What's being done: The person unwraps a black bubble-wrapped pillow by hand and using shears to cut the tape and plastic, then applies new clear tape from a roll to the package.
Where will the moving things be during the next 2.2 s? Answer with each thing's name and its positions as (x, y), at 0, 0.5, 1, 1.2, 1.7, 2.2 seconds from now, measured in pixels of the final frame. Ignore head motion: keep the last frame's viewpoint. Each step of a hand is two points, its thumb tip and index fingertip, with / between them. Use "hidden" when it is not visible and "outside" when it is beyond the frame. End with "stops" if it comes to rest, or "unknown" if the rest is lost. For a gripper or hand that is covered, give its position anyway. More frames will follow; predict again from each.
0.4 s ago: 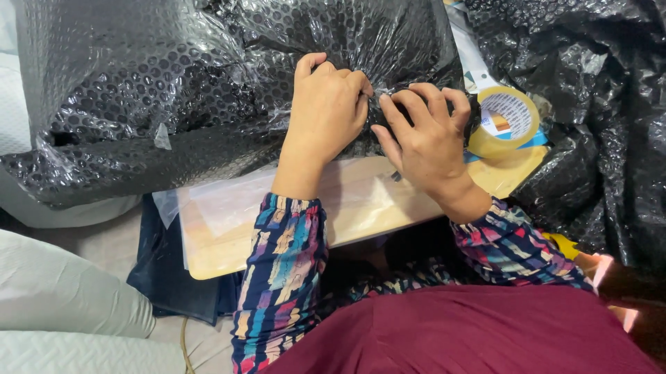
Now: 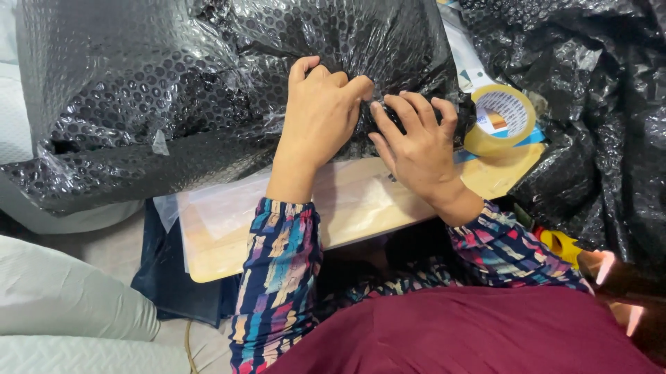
black bubble-wrapped pillow: (239, 83) (240, 82) (243, 81) (248, 75) (258, 67) (259, 68)
left hand: (350, 91)/(362, 97) (355, 93)/(355, 91) (355, 90)/(358, 95) (360, 97)/(358, 94) (328, 96)/(329, 87) (221, 143)/(178, 117)
right hand: (375, 128)/(375, 108) (372, 122)/(375, 90) (370, 135)/(377, 102) (365, 144)/(374, 101) (365, 147)/(372, 100) (374, 128)/(374, 76)

